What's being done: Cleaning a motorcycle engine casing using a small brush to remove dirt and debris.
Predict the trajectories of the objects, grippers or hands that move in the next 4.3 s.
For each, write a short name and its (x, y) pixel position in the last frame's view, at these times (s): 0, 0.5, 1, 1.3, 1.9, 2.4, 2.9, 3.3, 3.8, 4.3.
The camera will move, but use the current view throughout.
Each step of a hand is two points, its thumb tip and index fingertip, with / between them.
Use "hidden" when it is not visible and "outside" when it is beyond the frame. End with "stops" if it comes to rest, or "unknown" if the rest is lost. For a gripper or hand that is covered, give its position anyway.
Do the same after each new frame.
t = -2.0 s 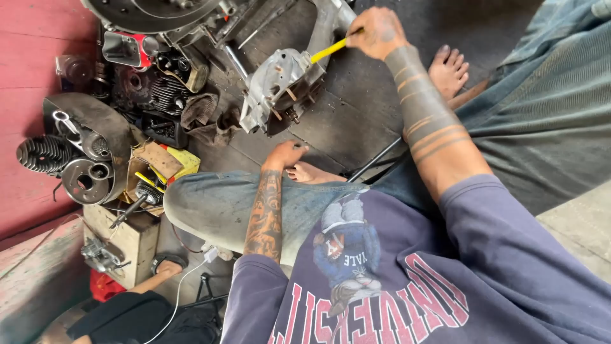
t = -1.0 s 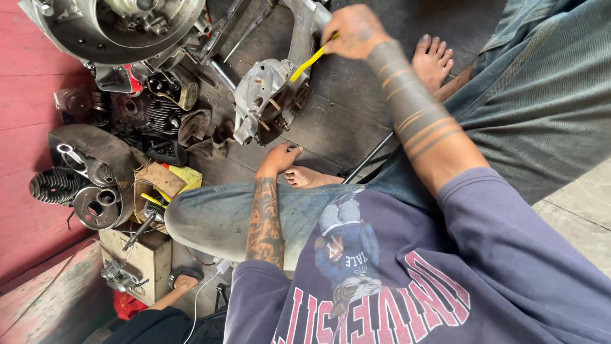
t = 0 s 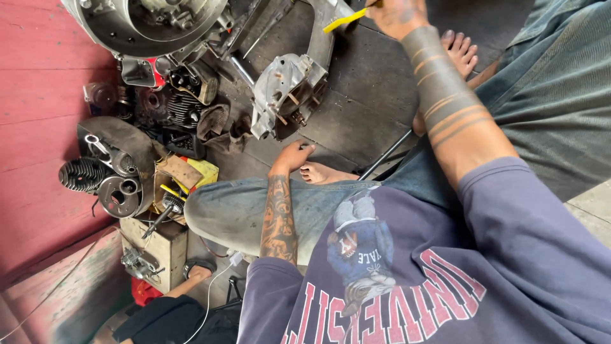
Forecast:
small yellow brush: (347, 20) (327, 50) (319, 62) (329, 46) (339, 53) (319, 65) (326, 72) (320, 69) (320, 68) (320, 58)
right hand: (370, 10)/(370, 6) (351, 37)/(347, 31) (337, 46)/(336, 48) (354, 30)/(350, 25) (365, 32)/(362, 36) (341, 51)/(338, 49) (351, 53)/(344, 57) (340, 53)/(337, 50) (341, 51)/(338, 48) (342, 41)/(339, 40)

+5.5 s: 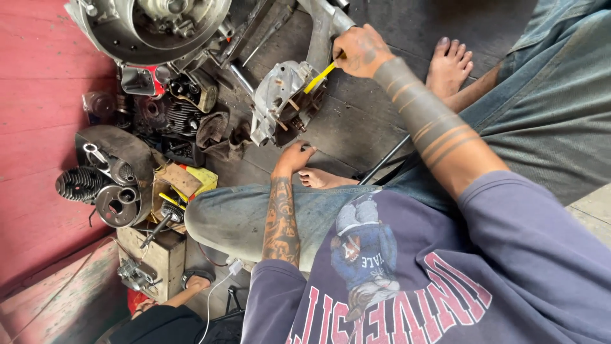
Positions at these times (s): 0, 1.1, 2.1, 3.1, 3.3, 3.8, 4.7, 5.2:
small yellow brush: (322, 75) (352, 53) (328, 77) (358, 42) (333, 70) (345, 60) (341, 63) (333, 73)
right hand: (344, 61)/(340, 61) (376, 34)/(374, 31) (351, 60)/(347, 58) (383, 23)/(380, 23) (358, 49)/(355, 49) (367, 40)/(364, 35) (364, 43)/(363, 43) (354, 56)/(351, 52)

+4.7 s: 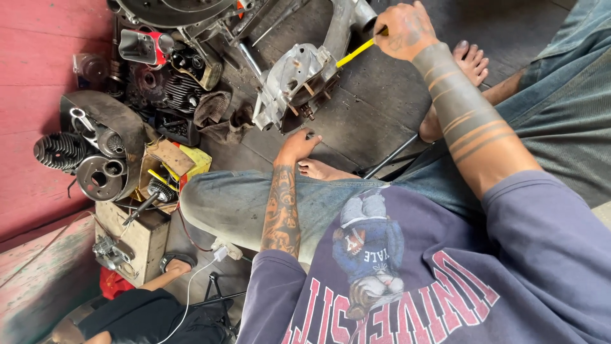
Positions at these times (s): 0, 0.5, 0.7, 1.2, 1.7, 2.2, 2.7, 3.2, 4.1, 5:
small yellow brush: (357, 52) (347, 61) (346, 65) (339, 67) (353, 53) (355, 54) (342, 63) (338, 64) (349, 54) (358, 47)
right hand: (383, 34)/(382, 34) (372, 46)/(369, 41) (370, 47)/(366, 45) (360, 53)/(360, 52) (377, 41)/(374, 37) (379, 42)/(376, 35) (365, 49)/(364, 45) (361, 51)/(358, 46) (375, 42)/(371, 36) (383, 34)/(382, 29)

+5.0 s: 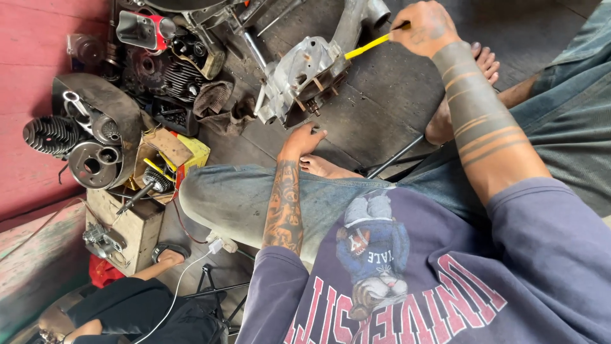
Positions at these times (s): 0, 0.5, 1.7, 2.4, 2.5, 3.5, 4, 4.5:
small yellow brush: (369, 45) (372, 47) (400, 37) (366, 46) (371, 41) (359, 53) (372, 43) (359, 51)
right hand: (396, 33)/(395, 28) (397, 32)/(397, 27) (427, 26)/(428, 20) (392, 34)/(392, 27) (394, 32)/(394, 25) (385, 39)/(382, 32) (400, 28)/(397, 23) (386, 38)/(383, 31)

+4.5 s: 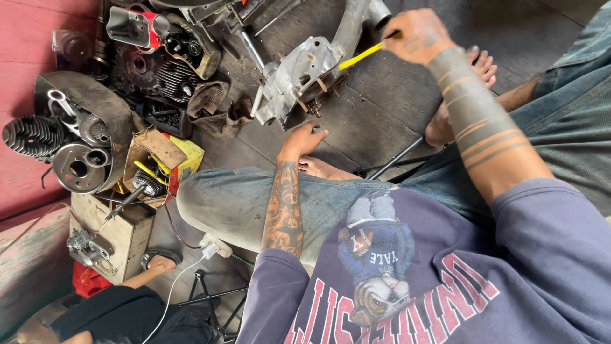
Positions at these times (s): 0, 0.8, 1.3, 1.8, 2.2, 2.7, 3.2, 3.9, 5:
small yellow brush: (362, 55) (354, 66) (352, 68) (403, 50) (380, 51) (396, 34) (369, 49) (371, 36) (361, 56)
left hand: (324, 134)/(317, 126) (326, 134)/(320, 126) (327, 133)/(319, 126) (326, 132)/(320, 125) (326, 131)/(320, 123) (322, 129)/(315, 122) (300, 120)/(289, 130) (321, 116)/(283, 91) (320, 118)/(288, 97)
right hand: (389, 43)/(386, 36) (380, 54)/(375, 49) (376, 57)/(373, 51) (434, 35)/(432, 33) (407, 42)/(407, 36) (425, 22)/(422, 19) (395, 38)/(396, 34) (397, 25)/(397, 24) (387, 44)/(386, 39)

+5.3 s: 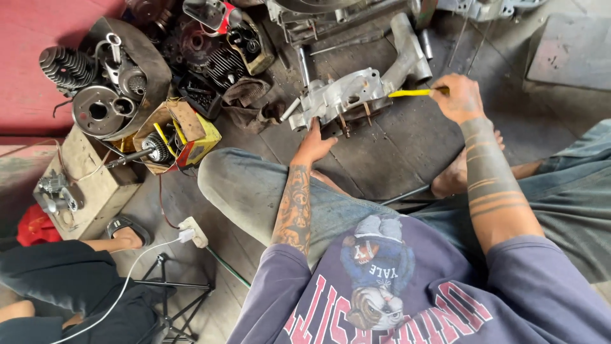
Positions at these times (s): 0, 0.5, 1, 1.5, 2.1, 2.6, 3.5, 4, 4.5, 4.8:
small yellow brush: (411, 93) (407, 96) (444, 49) (350, 94) (340, 93) (349, 112) (365, 108) (361, 104) (378, 91) (376, 106)
left hand: (334, 138)/(315, 119) (332, 133)/(313, 117) (334, 124)/(308, 92) (338, 124)/(322, 95) stops
right hand: (433, 93)/(433, 89) (430, 98)/(432, 93) (459, 66)/(461, 64) (366, 115)/(360, 97) (357, 115)/(349, 98) (366, 135)/(358, 116) (384, 137)/(377, 114) (379, 134)/(370, 111) (394, 121)/(390, 96) (387, 135)/(386, 113)

